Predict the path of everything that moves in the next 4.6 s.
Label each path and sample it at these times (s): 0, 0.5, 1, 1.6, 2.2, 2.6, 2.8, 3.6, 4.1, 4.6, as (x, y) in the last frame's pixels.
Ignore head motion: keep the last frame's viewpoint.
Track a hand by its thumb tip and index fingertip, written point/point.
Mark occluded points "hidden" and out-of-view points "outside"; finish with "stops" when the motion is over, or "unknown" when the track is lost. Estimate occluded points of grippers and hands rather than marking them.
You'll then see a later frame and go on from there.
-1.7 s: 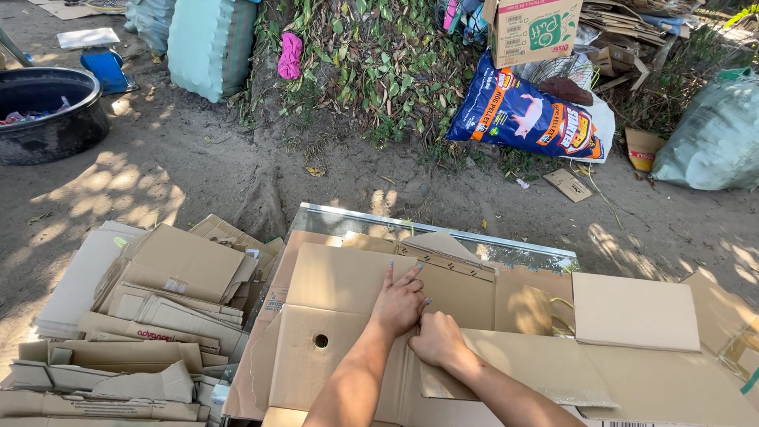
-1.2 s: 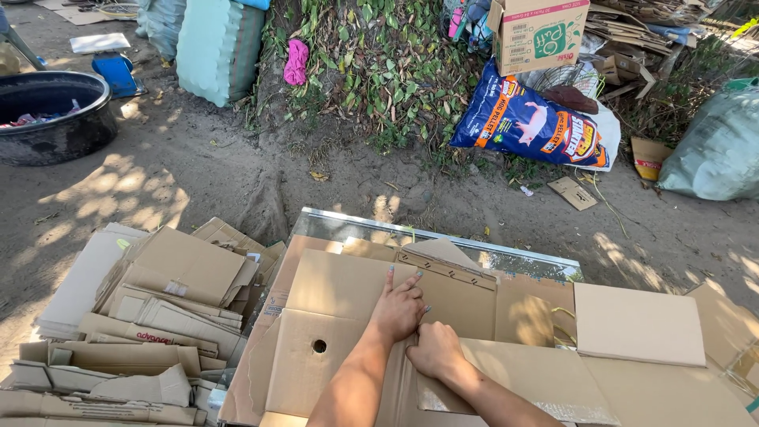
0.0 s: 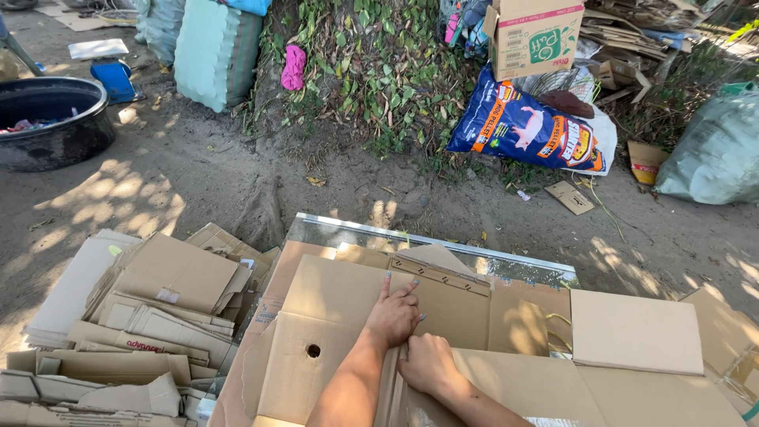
long unfolded cardboard box: (581, 389) (578, 381) (574, 388) (568, 388) (572, 392) (574, 396) (576, 391) (580, 392) (584, 394) (576, 413)
right hand: (405, 359)/(417, 358) (407, 358)/(419, 356) (410, 355)/(420, 354) (409, 354)/(420, 352) (407, 359)/(422, 359) (405, 361)/(420, 360) (405, 362)/(417, 358) (400, 371)/(420, 367) (401, 379)/(423, 373) (406, 370)/(427, 370)

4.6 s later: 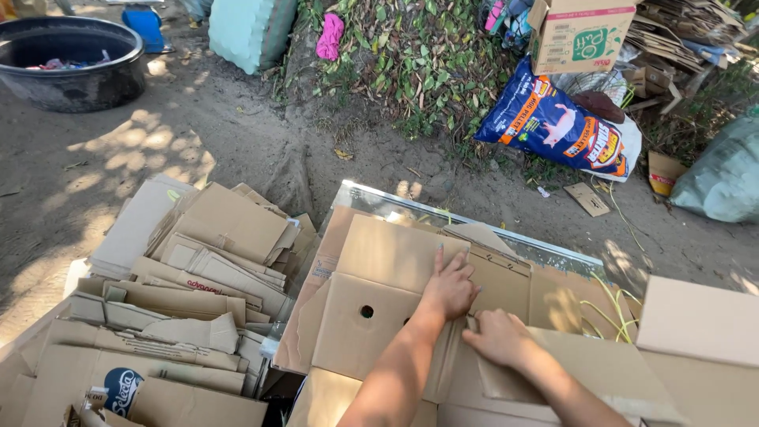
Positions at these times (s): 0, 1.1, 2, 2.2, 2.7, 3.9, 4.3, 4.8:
cardboard panel with two round holes: (388, 318) (377, 330) (361, 343) (363, 345) (378, 332) (360, 356) (318, 371) (351, 316)
long unfolded cardboard box: (634, 377) (640, 398) outside outside outside outside outside outside
left hand: (477, 288)/(467, 286) (485, 301)/(462, 298) (443, 296)/(430, 292) (444, 298)/(429, 294) (472, 294)/(448, 293) (450, 328)/(443, 333) (400, 319)/(394, 325) (436, 232)/(426, 244)
right hand: (466, 331)/(483, 334) (473, 326)/(496, 345) outside outside outside/(520, 373) outside outside unknown

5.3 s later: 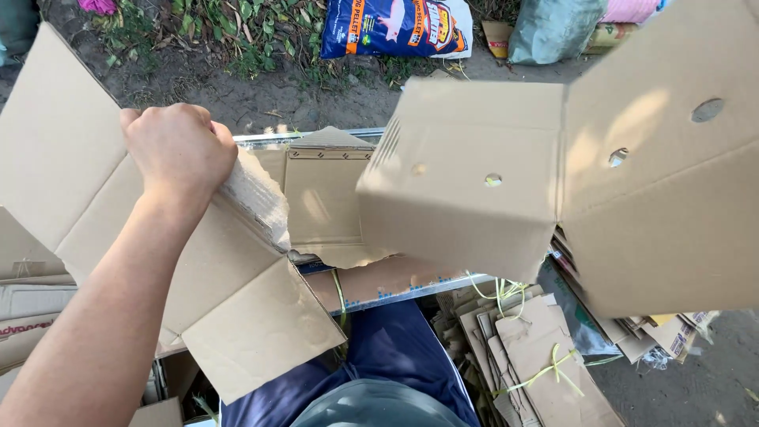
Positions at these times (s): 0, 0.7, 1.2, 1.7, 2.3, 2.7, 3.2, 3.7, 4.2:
cardboard panel with two round holes: (154, 243) (220, 241) (237, 246) (234, 258) (133, 327) (115, 347) (141, 302) (241, 222) (289, 209)
long unfolded cardboard box: (569, 190) (517, 132) (476, 194) (459, 190) stops
torn brown cardboard piece with printed strip: (327, 199) (327, 199) (327, 199) (327, 199) (316, 205) (275, 215) (276, 208) stops
left hand: (201, 124)/(206, 139) (266, 155)/(258, 167) (265, 158)/(260, 173) (238, 150)/(233, 179) (69, 237)/(73, 271) (5, 262)/(18, 307) (125, 187)/(119, 208) (232, 80)/(208, 94) (333, 259)/(315, 228)
right hand: (743, 150)/(737, 161) (635, 219)/(623, 220) (555, 308)/(548, 303) (473, 328)/(470, 321) (359, 268)/(342, 249) (331, 266)/(320, 256) (353, 275)/(312, 260) (379, 242)/(386, 230) (386, 194)/(400, 184)

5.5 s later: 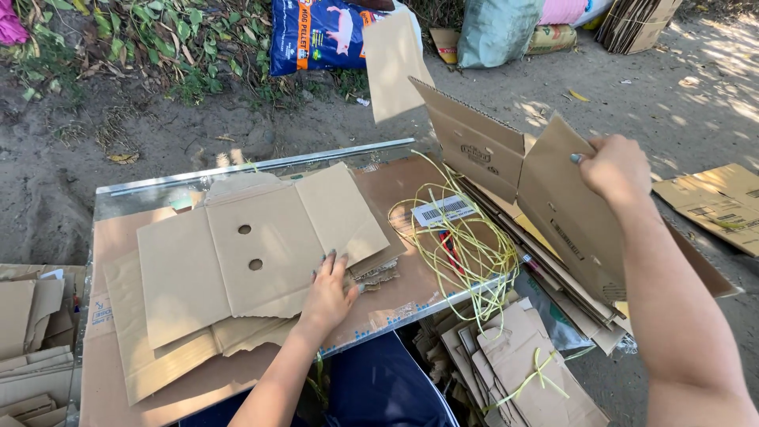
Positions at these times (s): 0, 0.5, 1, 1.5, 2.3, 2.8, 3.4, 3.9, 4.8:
cardboard panel with two round holes: (254, 247) (317, 198) stops
long unfolded cardboard box: (516, 172) (368, 142) (299, 259) (292, 279) (313, 300) (323, 293) (310, 289) (307, 293) (303, 294)
left hand: (354, 289)/(344, 257) (229, 215)/(201, 190) (192, 375)/(185, 368) (248, 395)/(265, 404) (241, 231)/(238, 216) (243, 236)/(234, 218) (243, 248)/(253, 234) (248, 255)/(249, 227) (241, 251)/(242, 228)
right hand: (590, 161)/(587, 151) (599, 188)/(594, 175) (484, 277)/(468, 264) (386, 274)/(353, 245) (270, 233)/(262, 196) (269, 247)/(272, 230) (262, 229)/(264, 239) (263, 237)/(265, 236) (268, 233)/(266, 240)

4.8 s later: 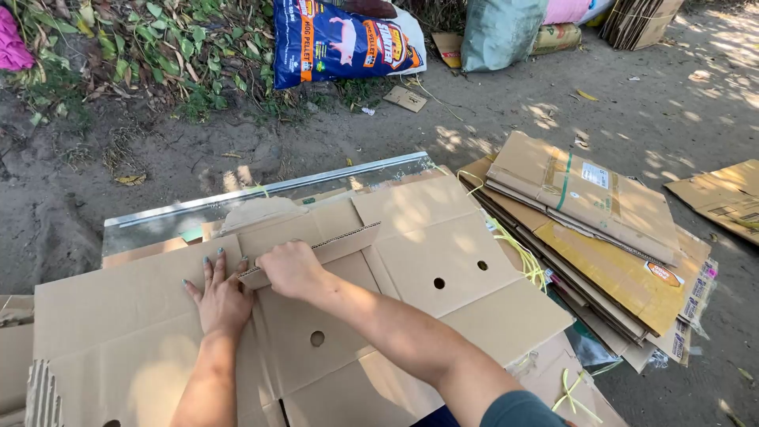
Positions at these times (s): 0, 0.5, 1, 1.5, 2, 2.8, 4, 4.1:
long unfolded cardboard box: (314, 326) (315, 315) (313, 322) (313, 328) (327, 337) (323, 343) (367, 337) (370, 342)
left hand: (247, 286)/(246, 262) (256, 256)/(260, 248) (259, 267)/(259, 258) (263, 269)/(260, 265) (276, 267)/(273, 264) (274, 269)/(272, 271) (258, 269)/(258, 265) (260, 269)/(260, 265)
right hand: (276, 270)/(274, 276) (289, 224)/(282, 211) (271, 258)/(285, 258) (277, 273)/(288, 273) (286, 268)/(298, 276) (275, 282)/(287, 286) (293, 319)/(324, 315) (305, 324)/(338, 327)

